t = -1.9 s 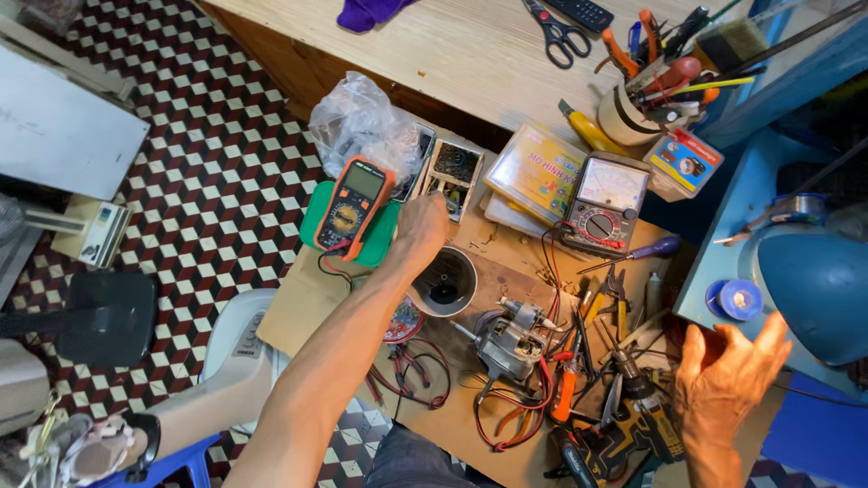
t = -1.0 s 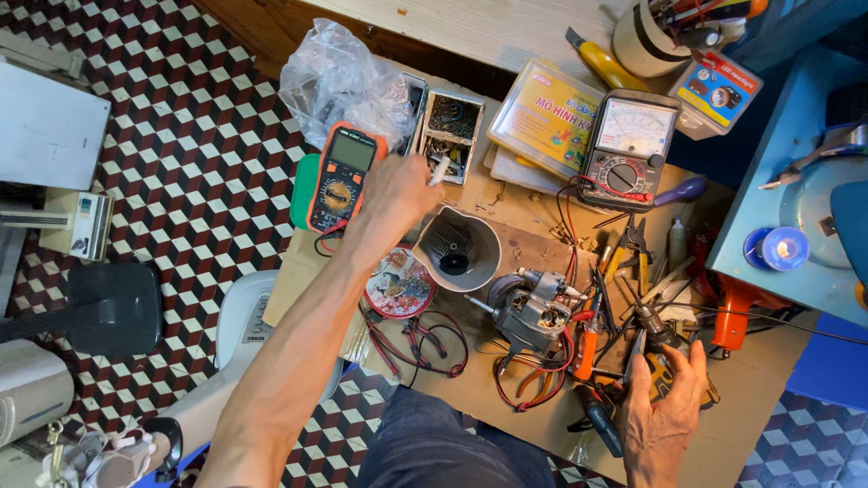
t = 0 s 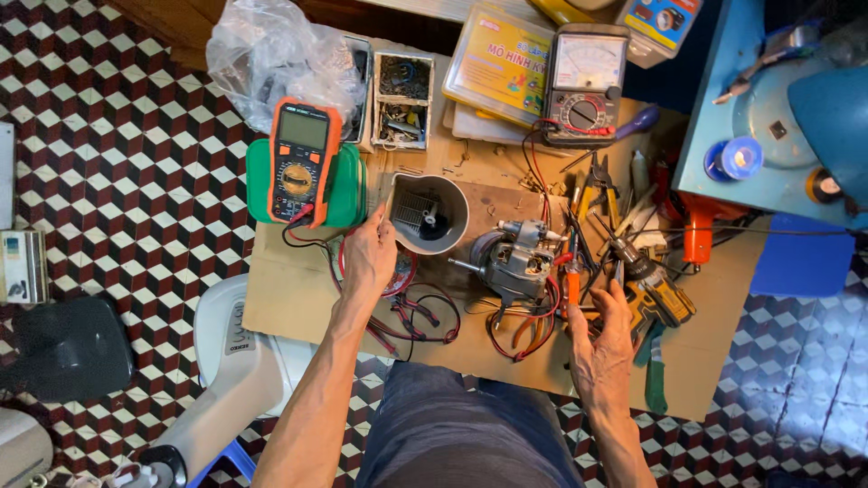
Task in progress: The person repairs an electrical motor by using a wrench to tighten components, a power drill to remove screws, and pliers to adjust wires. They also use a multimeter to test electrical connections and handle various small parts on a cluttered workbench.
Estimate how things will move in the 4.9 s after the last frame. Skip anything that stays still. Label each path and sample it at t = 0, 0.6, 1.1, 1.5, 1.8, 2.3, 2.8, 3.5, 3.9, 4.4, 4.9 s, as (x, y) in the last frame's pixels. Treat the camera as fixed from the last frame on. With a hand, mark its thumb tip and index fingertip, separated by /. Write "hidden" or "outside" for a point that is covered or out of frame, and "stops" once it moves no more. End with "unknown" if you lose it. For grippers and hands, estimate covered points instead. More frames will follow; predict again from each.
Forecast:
light grey plastic motor cover: (429, 214) (396, 270) (411, 345) (412, 321) (416, 312) (410, 312) (482, 379) (508, 419) (491, 445) (486, 423) (496, 390)
small white plastic knob: (430, 217) (424, 298) (443, 376) (438, 349) (427, 338) (403, 333) (453, 384) (488, 433) (474, 464) (467, 458) (492, 448)
small black capacitor: hidden hidden hidden hidden hidden hidden (348, 303) (348, 303) (341, 296) (380, 365) (464, 395)
left hand: (387, 222)/(382, 206) (366, 310)/(361, 286) (387, 395)/(378, 371) (381, 364)/(377, 337) (377, 341)/(373, 317) (361, 336)/(362, 312) (439, 388)/(442, 359) (362, 336)/(355, 325) (357, 298)/(342, 285) (358, 366)/(379, 355) (448, 386)/(461, 390)
right hand: (574, 310)/(597, 291) (568, 359)/(575, 335) (498, 310)/(489, 310) (503, 315)/(503, 323) (499, 316)/(504, 323) (492, 318)/(501, 323) (500, 419)/(502, 400) (521, 485)/(524, 456) outside/(517, 481) outside/(509, 468) (523, 478)/(523, 444)

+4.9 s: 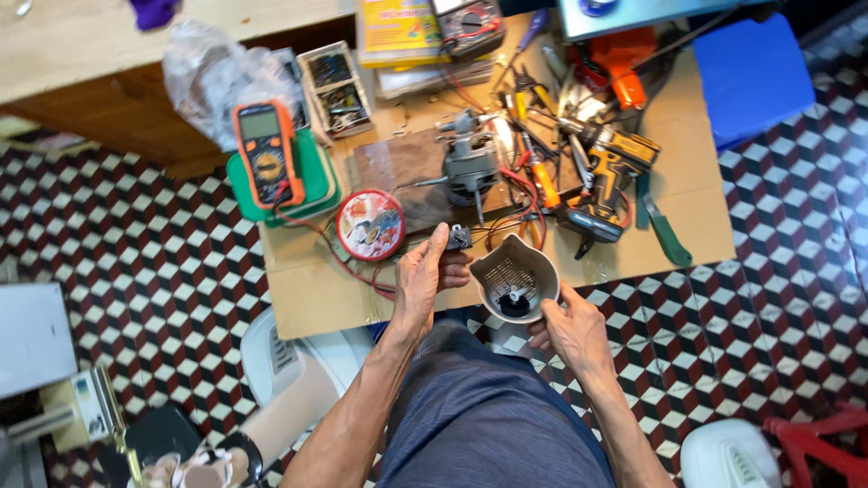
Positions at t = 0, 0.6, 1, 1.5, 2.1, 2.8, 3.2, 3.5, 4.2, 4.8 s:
light grey plastic motor cover: (515, 279) (560, 261) (698, 314) outside outside outside outside outside outside outside
small black capacitor: (458, 237) (615, 282) (710, 309) outside outside hidden hidden hidden hidden hidden
left hand: (440, 231)/(460, 245) (558, 242)/(546, 249) (681, 254)/(681, 232) outside outside outside outside outside outside outside
right hand: (547, 300)/(540, 283) (581, 283)/(579, 262) (733, 353)/(728, 348) outside outside outside outside outside outside outside

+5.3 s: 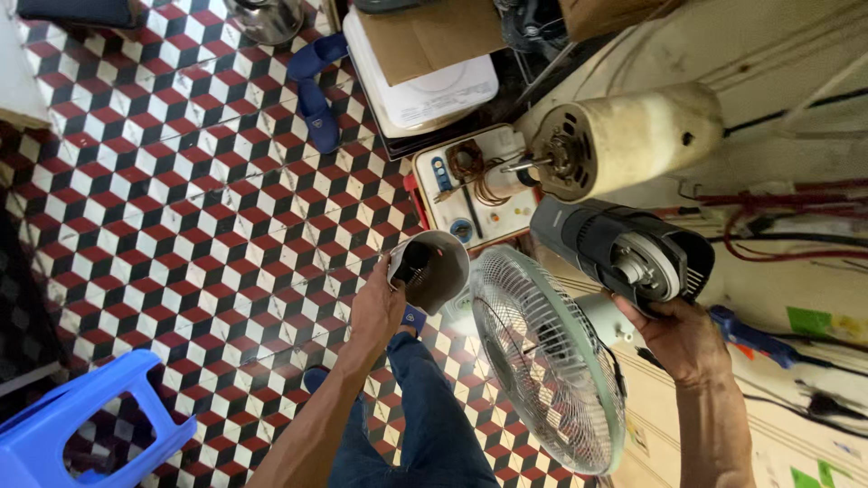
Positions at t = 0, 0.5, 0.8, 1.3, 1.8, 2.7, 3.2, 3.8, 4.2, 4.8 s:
light grey plastic motor cover: (430, 271) (414, 292) (382, 307) (350, 331) (332, 334) (287, 324) (237, 342) (291, 292) hidden hidden
stack of dark grey motor covers: (624, 252) (559, 317) (491, 324) (432, 324) (403, 331) (422, 360) (361, 370) (379, 308) (375, 210) (379, 42)
left hand: (395, 283)/(384, 254) (394, 300)/(380, 278) (372, 325)/(359, 296) (338, 349)/(324, 310) (326, 362)/(307, 312) (258, 339)/(266, 307) (215, 338)/(233, 307) (275, 269)/(285, 268) (329, 242)/(312, 183) (366, 88)/(342, 21)
right hand: (658, 295)/(645, 269) (626, 371)/(614, 330) (563, 349)/(546, 327) (487, 326)/(471, 308) (453, 345)/(438, 315) (484, 380)/(474, 353) (431, 383)/(419, 352) (409, 322)/(398, 304) (397, 229)/(393, 218) (369, 98)/(403, 95)

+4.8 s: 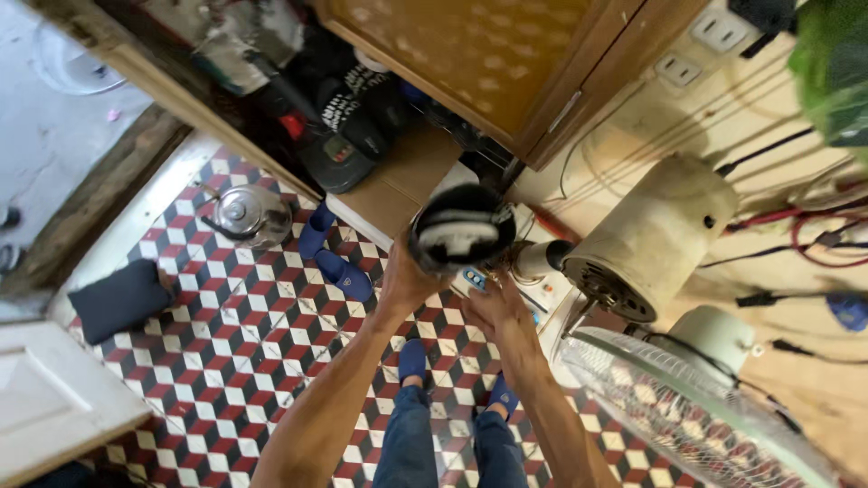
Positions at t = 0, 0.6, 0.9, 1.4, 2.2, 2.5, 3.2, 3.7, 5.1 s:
stack of dark grey motor covers: (461, 230) (554, 159) (601, 142) (605, 151) (712, 246) hidden hidden hidden hidden
left hand: (458, 272)/(420, 220) (524, 207)/(500, 138) (579, 199)/(540, 144) (588, 213)/(543, 142) (633, 483)/outside outside outside outside outside
right hand: (481, 297)/(497, 270) (493, 393)/(502, 380) (497, 401)/(502, 388) (514, 426)/(519, 412) outside outside outside outside outside

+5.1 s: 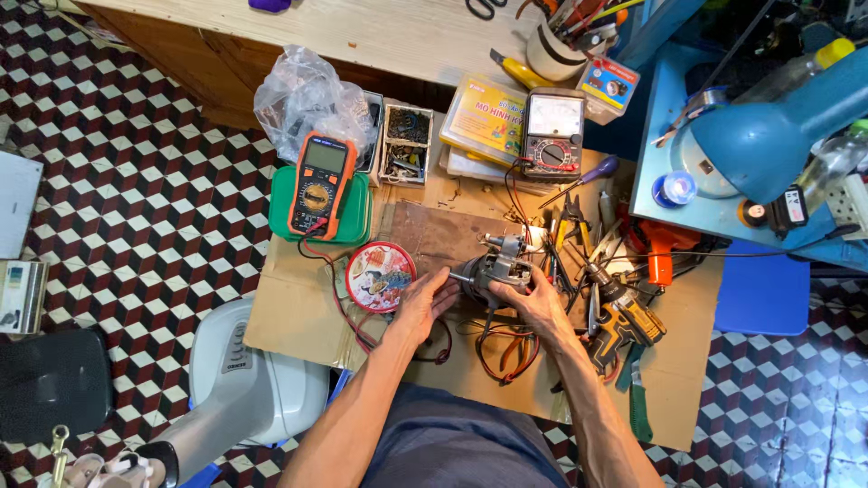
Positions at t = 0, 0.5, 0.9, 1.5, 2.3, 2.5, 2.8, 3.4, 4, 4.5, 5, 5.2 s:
metal electric fan motor: (500, 274) (506, 276) (565, 277) (569, 288) (642, 391) (654, 407) (653, 405) (627, 338) (594, 319) (591, 324) (593, 317) (591, 317)
crumpled white tissue: hidden hidden hidden hidden hidden hidden hidden (636, 280) (586, 305) (595, 325) (575, 299) (571, 302)
left hand: (441, 273)/(441, 275) (451, 265)/(456, 267) (537, 252)/(534, 250) (544, 241)/(555, 249) (626, 269)/(626, 263) (618, 259)/(621, 259) (619, 266)/(617, 261) (601, 273)/(593, 276) (586, 308)/(579, 304) (579, 318)/(577, 314) (552, 293)/(554, 290) (552, 292)/(551, 282)
right hand: (493, 288)/(511, 266) (515, 293)/(526, 269) (619, 290)/(610, 268) (634, 285)/(608, 278) (707, 391)/(690, 379) (725, 410)/(696, 394) (726, 406)/(695, 393) (705, 340)/(672, 325) (643, 334)/(632, 326) (651, 338)/(630, 328) (645, 331)/(632, 329) (638, 334)/(630, 330)

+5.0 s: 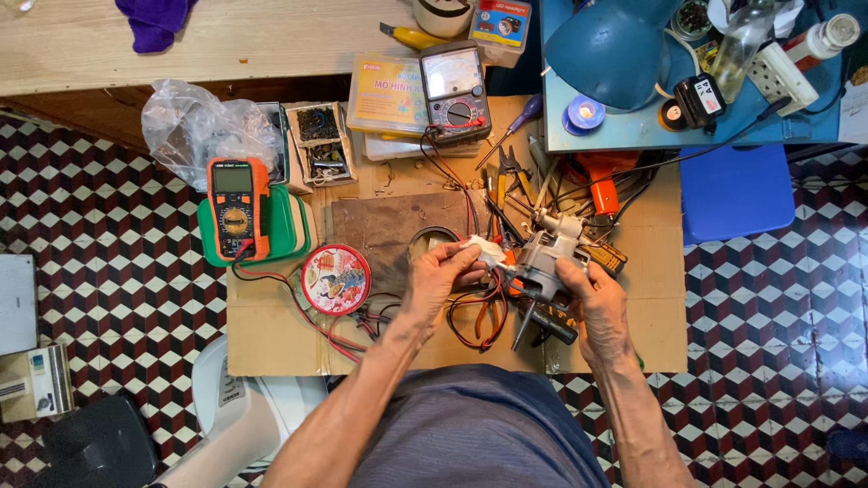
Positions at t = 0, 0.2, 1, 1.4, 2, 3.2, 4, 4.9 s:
metal electric fan motor: (551, 260) (546, 261) (537, 265) (526, 265) (539, 274) (534, 266) (518, 285) (535, 282)
crumpled white tissue: (484, 252) (482, 256) (479, 247) (471, 252) (459, 259) (381, 258) stops
left hand: (471, 251)/(476, 247) (470, 250)/(474, 239) (465, 253)/(474, 237) (460, 254)/(471, 249) (450, 261)/(455, 252) (378, 241)/(370, 238) (485, 256)/(492, 244) (488, 279)/(493, 268)
right hand: (565, 265)/(561, 265) (556, 271)/(557, 267) (561, 266)/(546, 262) (542, 270)/(531, 264) (571, 282)/(544, 265) (575, 257)/(509, 259) (547, 278)/(484, 283) (579, 271)/(548, 263)

